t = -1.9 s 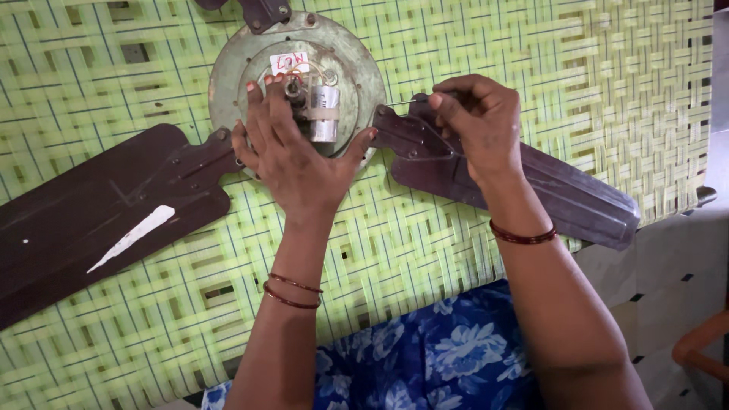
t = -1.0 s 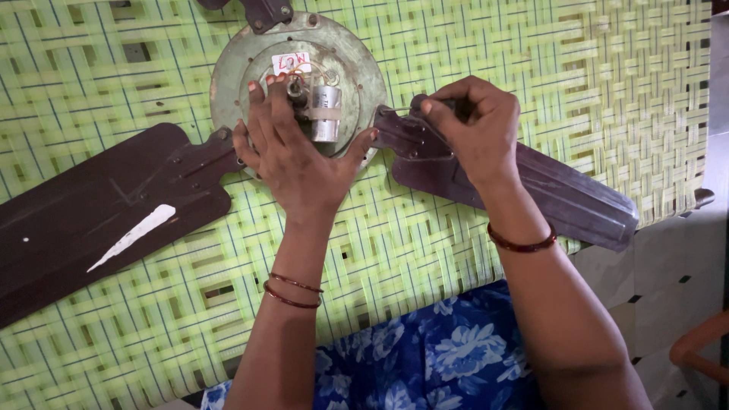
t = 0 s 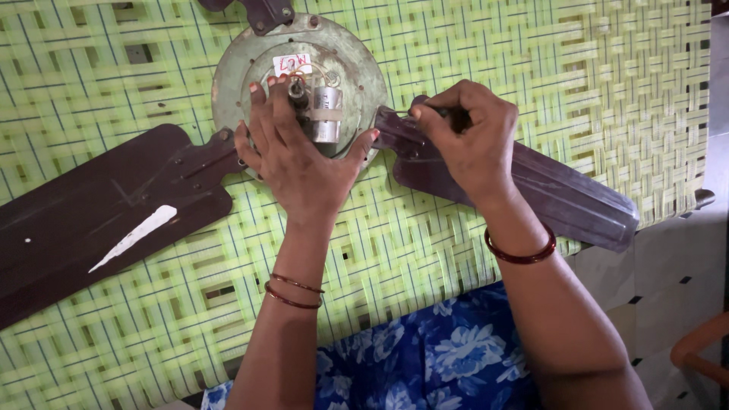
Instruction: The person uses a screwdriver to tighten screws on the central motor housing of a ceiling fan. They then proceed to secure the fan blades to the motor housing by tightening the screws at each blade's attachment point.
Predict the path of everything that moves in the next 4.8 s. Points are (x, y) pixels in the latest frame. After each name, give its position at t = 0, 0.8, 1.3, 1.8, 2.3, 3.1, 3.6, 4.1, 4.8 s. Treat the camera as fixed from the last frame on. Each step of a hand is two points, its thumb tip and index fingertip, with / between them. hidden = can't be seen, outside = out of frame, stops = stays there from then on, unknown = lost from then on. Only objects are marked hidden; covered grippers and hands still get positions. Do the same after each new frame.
black-handled screwdriver: (442, 113) (421, 113) (426, 106) (425, 100) (425, 107) (435, 97) (433, 104) (430, 104) (417, 110)
right hand: (418, 109)/(430, 110) (416, 108)/(410, 105) (419, 107)/(418, 92) (425, 97)/(433, 84) (412, 101)/(418, 95) (440, 97)/(443, 91) (435, 96)/(438, 98) (441, 96)/(433, 95) (433, 108)/(420, 102)

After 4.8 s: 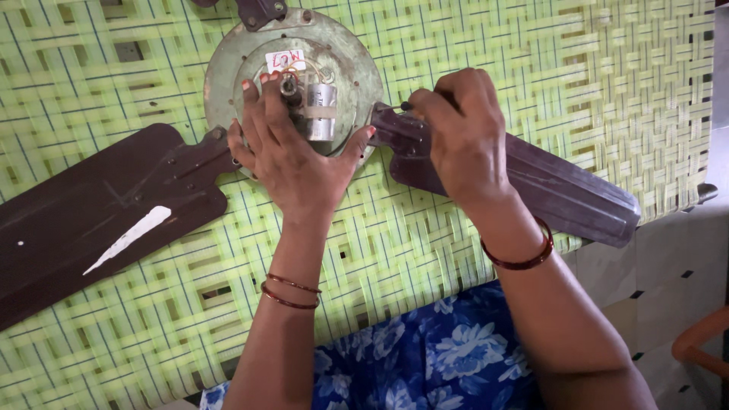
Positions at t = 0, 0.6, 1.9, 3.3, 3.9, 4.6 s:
black-handled screwdriver: (412, 106) (419, 99) (423, 98) (421, 94) (412, 117) (422, 115)
right hand: (429, 104)/(415, 98) (411, 98)/(428, 96) (412, 100)/(427, 87) (419, 91)/(417, 75) (390, 108)/(395, 105) (394, 116)/(399, 103)

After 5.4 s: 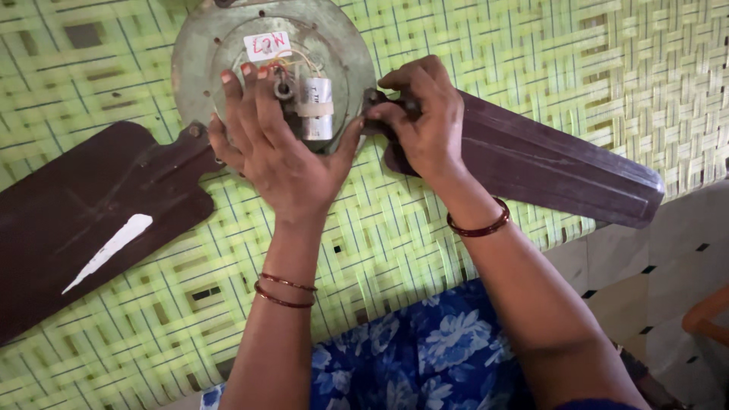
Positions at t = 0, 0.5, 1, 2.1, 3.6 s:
right hand: (370, 105)/(387, 85) (371, 94)/(378, 86) (373, 89)/(374, 82) (366, 98)/(386, 79) (377, 91)/(385, 90)

